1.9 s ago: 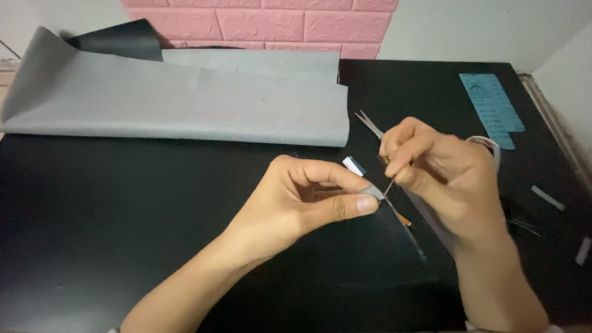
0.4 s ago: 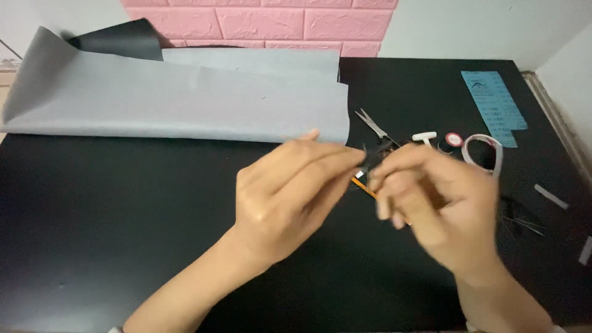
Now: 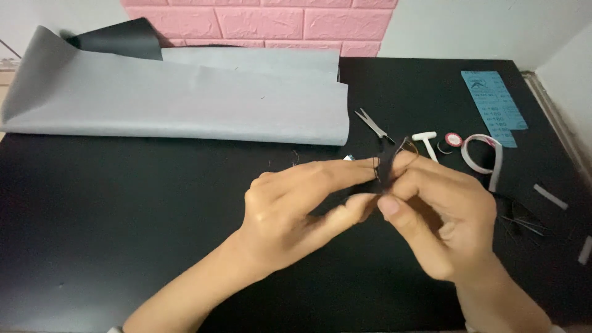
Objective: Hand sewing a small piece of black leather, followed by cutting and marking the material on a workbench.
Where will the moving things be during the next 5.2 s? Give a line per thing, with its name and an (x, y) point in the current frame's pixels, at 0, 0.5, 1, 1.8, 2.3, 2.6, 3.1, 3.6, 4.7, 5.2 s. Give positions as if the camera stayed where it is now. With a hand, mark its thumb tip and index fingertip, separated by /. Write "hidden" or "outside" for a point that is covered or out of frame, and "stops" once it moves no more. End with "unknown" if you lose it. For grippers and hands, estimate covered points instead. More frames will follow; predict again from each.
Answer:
small black leather piece: (385, 171) (356, 162) (330, 168) (350, 175) (353, 188) (357, 192) (376, 171) (381, 164) (386, 206) (384, 212)
sewing needle: hidden hidden hidden hidden (373, 172) (372, 173) (374, 180) (376, 187) (378, 206) (390, 182)
left hand: (373, 190)/(369, 172) (346, 159)/(351, 154) (347, 158)/(344, 162) (346, 154)/(347, 154) (349, 163)/(356, 168) (354, 169)/(361, 168) (367, 182)/(368, 176) (369, 188)/(368, 183) (373, 194)/(375, 197) (367, 194)/(366, 195)
right hand: (383, 197)/(396, 224) (366, 183)/(370, 194) (448, 170)/(432, 173) (416, 175)/(406, 179) (379, 178)/(384, 176) (377, 180)/(383, 176) (382, 183)/(386, 179) (384, 188)/(390, 187) (390, 175)/(394, 194) (407, 156)/(399, 174)

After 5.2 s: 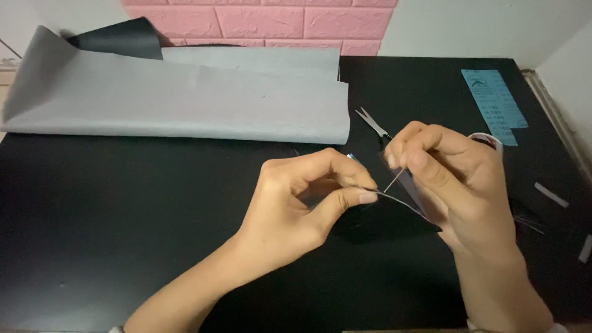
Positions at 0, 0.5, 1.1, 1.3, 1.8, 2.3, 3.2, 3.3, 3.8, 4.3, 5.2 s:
small black leather piece: (388, 211) (391, 215) (386, 220) (389, 220) (381, 222) (378, 215) (379, 241) (383, 252) (331, 223) (301, 212) (317, 226)
sewing needle: (394, 180) (389, 191) (450, 147) (473, 129) (529, 106) hidden hidden hidden (406, 131) hidden hidden
left hand: (371, 193)/(370, 194) (375, 195)/(375, 195) (380, 201)/(381, 187) (380, 207)/(380, 197) (369, 201)/(370, 194) (361, 192)/(361, 185) (384, 217)/(382, 207) (398, 228)/(404, 214) (336, 191)/(335, 183) (310, 169)/(329, 162) (336, 200)/(346, 186)
right hand: (411, 155)/(402, 172) (400, 178)/(389, 194) (439, 154)/(428, 168) (456, 147)/(449, 158) (491, 147)/(500, 129) (536, 132)/(527, 131) (534, 141)/(531, 127) (486, 143)/(501, 124) (405, 138)/(403, 146) (398, 143)/(393, 150) (417, 140)/(415, 153)

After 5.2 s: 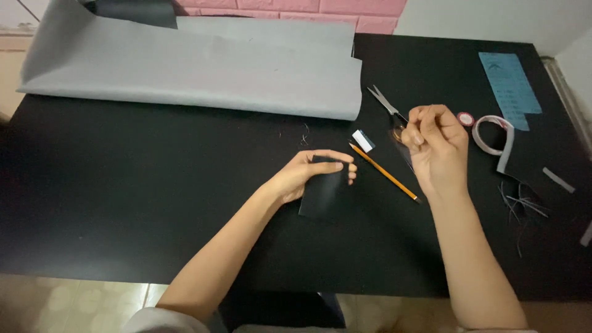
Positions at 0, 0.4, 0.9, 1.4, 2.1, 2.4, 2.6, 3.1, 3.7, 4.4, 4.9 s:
small black leather piece: (324, 192) (318, 184) (298, 168) (296, 166) (303, 167) (296, 164) (289, 160) (281, 155) (283, 154) (287, 153) (292, 161)
orange-handled scissors: (393, 113) (393, 113) (393, 113) (393, 113) (393, 113) (398, 115) (411, 96) (388, 102) (353, 135) (331, 158) (333, 155)
left hand: (344, 167)/(354, 155) (335, 160)/(338, 153) (308, 141)/(304, 131) (310, 139)/(306, 129) (313, 141)/(310, 129) (308, 136)/(304, 124) (300, 129)/(294, 118) (290, 124)/(284, 114) (282, 125)/(276, 116) (284, 122)/(276, 115) (293, 127)/(285, 119)
right hand: (428, 109)/(425, 121) (472, 96)/(473, 102) (428, 118)/(426, 117) (385, 143)/(385, 143) (402, 132)/(412, 131) (413, 130)/(415, 132) (419, 118)/(417, 117) (394, 120)/(395, 126) (364, 162)/(357, 144) (341, 176)/(353, 178) (342, 170)/(356, 172)

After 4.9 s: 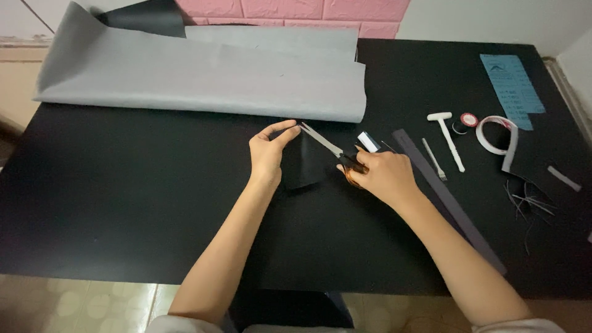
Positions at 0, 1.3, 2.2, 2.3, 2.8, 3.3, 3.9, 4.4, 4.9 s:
small black leather piece: (300, 162) (300, 163) (263, 151) (264, 152) stops
orange-handled scissors: (340, 155) (341, 153) (412, 108) (406, 115) (402, 116) (413, 121) stops
black thread spool with red label: (465, 123) (465, 123) (465, 123) (465, 123) (465, 123) (465, 123) (465, 123) (465, 123) (453, 114)
left hand: (300, 129)/(293, 122) (300, 132)/(293, 124) (270, 124)/(255, 113) (270, 125)/(255, 115) (272, 129)/(261, 120) (284, 125)/(281, 119) (290, 124)/(286, 117) (331, 136)/(334, 119) (470, 131)/(490, 114)
right hand: (349, 170)/(362, 172) (348, 169)/(365, 169) (415, 124)/(424, 120) (412, 125)/(423, 121) (411, 129)/(418, 127) (398, 147)/(396, 140) (394, 144)/(394, 134) (484, 105)/(483, 104) (519, 107)/(521, 105)

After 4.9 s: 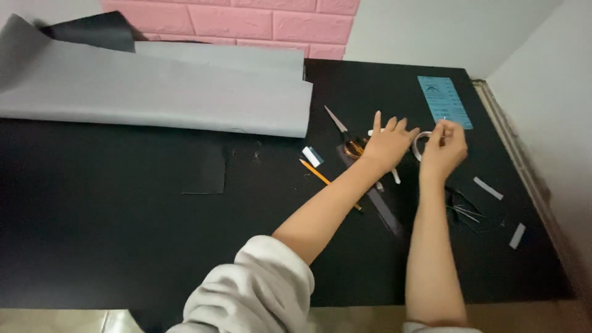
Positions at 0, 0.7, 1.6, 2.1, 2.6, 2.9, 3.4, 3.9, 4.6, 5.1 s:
sewing needle: hidden (409, 117) (285, 162) (285, 165) (286, 168) (286, 167) hidden hidden hidden hidden
black thread spool with red label: (383, 131) (362, 119) (259, 155) (266, 161) (270, 165) (272, 165) (362, 120) (375, 144) stops
orange pencil: (326, 180) (326, 180) (326, 180) (326, 180) (326, 180) (326, 180) (326, 180) (326, 180) (326, 180) (312, 147)
left hand: (402, 147)/(418, 131) (380, 125)/(367, 116) (259, 157)/(263, 142) (266, 164)/(270, 150) (271, 167)/(274, 155) (273, 169)/(274, 154) (220, 145)/(205, 138) (236, 167)/(200, 140) (224, 165)/(196, 143) (286, 181)/(267, 157)
right hand: (439, 125)/(440, 123) (408, 123)/(405, 120) (290, 169)/(285, 168) (286, 168)/(284, 168) (290, 172)/(287, 175) (288, 171)/(285, 174) (373, 119)/(371, 120) (381, 137)/(381, 136) (322, 177)/(333, 173) (297, 172)/(318, 159)

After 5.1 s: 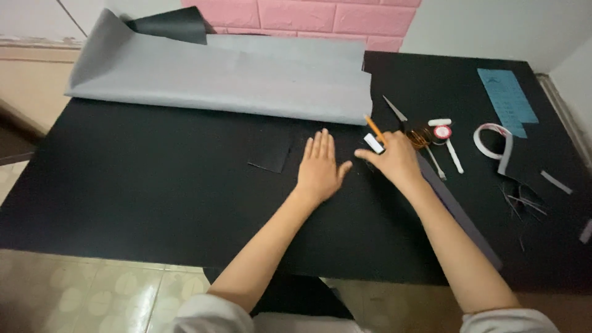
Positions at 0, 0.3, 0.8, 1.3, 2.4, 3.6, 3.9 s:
small black leather piece: (269, 151) (269, 151) (269, 151) (269, 151) (302, 94) (334, 141) (338, 148)
orange pencil: (377, 131) (380, 133) (441, 117) (430, 110) (390, 127) (379, 112) (379, 112)
white eraser in blue sleeve: (374, 143) (375, 142) (422, 128) (411, 120) (378, 138) stops
left hand: (352, 162)/(331, 139) (421, 278)/(409, 227) (396, 190)/(376, 154) unknown
right hand: (360, 154)/(379, 144) (367, 149)/(379, 147) (417, 135)/(422, 136) (409, 127)/(418, 123) (395, 139)/(393, 131) (353, 134)/(356, 130) (348, 141)/(349, 123)

